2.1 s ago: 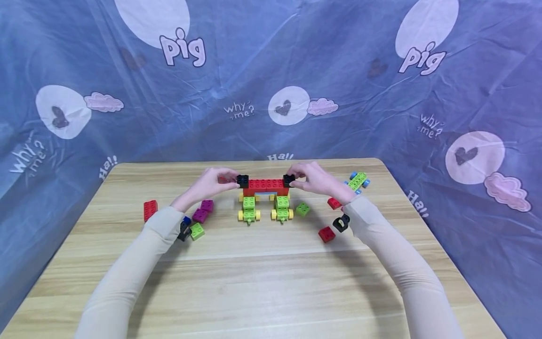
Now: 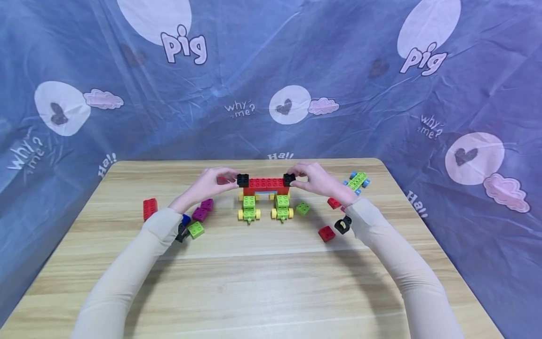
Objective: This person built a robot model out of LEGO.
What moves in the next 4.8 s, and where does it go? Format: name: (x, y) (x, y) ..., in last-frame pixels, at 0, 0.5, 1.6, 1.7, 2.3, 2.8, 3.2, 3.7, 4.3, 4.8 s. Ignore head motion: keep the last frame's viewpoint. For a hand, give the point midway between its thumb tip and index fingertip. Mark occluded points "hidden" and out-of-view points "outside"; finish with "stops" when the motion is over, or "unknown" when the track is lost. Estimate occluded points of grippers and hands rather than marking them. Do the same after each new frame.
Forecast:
lime green square brick: (196, 230) (196, 230) (196, 230) (197, 229) (213, 231) (214, 230) (224, 212) (240, 191) (256, 176) (262, 177)
left hand: (242, 181) (230, 190) (205, 226) (207, 228) (225, 231) (222, 232) (231, 213) (245, 192) (263, 178) (268, 177)

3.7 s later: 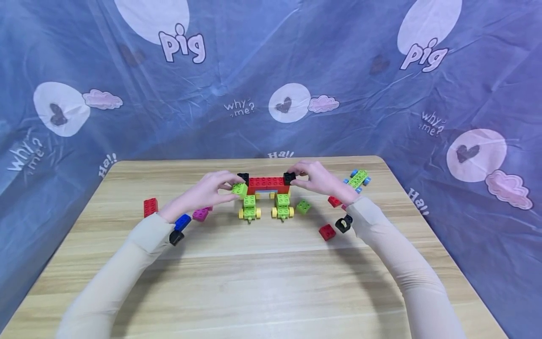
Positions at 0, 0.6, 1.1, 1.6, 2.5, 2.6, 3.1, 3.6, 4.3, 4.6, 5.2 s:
lime green square brick: (240, 190) (256, 175) (262, 176) stops
left hand: (245, 191) (263, 177) (268, 176) (270, 178) (267, 177) stops
right hand: (295, 178) (295, 178) (295, 178) (295, 178) (295, 178) (295, 178) (295, 178) (294, 178) (303, 178) (310, 186) (309, 206)

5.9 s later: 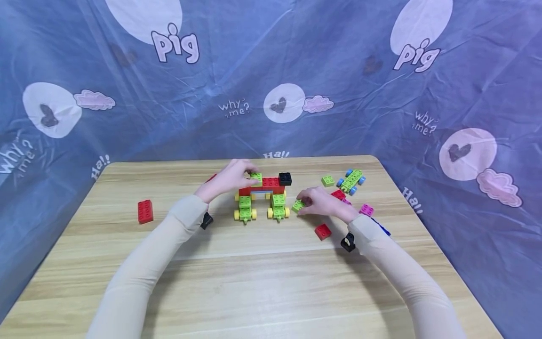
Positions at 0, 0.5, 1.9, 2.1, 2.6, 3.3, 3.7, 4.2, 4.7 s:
lime green square brick: (298, 205) (298, 204) (296, 167) (285, 168) (272, 174) (268, 178) stops
right hand: (303, 209) (305, 206) (302, 167) (291, 168) (277, 173) (274, 178) stops

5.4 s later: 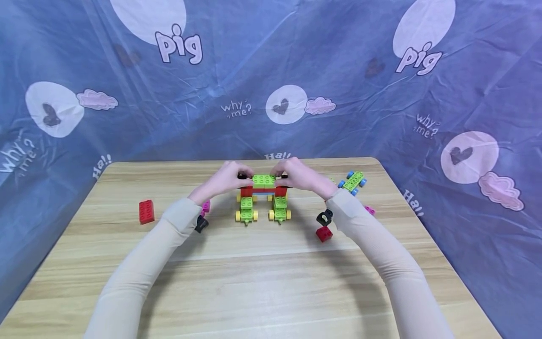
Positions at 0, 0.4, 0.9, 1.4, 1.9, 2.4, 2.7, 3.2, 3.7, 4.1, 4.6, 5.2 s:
blue rectangular brick: hidden hidden hidden hidden hidden (174, 226) (174, 226) (174, 226) (173, 226) (173, 225) (173, 222) (180, 199)
left hand: (259, 180) (259, 181) (259, 181) (259, 181) (258, 178) (235, 175) (219, 185) (190, 202) (181, 221) (177, 228) (176, 225) (183, 201)
right hand: (277, 182) (276, 182) (276, 181) (276, 181) (277, 181) (277, 180) (280, 179) (290, 177) (295, 179) stops

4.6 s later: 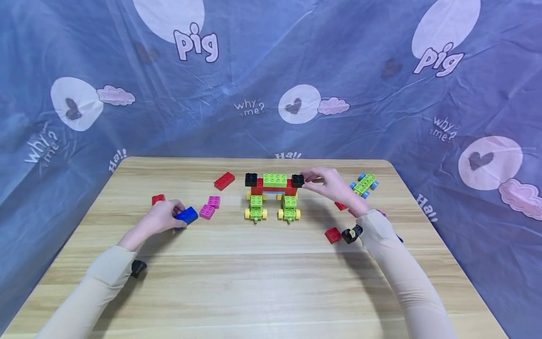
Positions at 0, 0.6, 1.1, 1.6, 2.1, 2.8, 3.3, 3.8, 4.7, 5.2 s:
blue rectangular brick: (185, 218) (193, 195) (212, 176) (234, 167) (255, 166) (271, 171) (275, 174) stops
left hand: (188, 220) (195, 197) (216, 176) (236, 167) (258, 166) (275, 171) (279, 174) (281, 174) stops

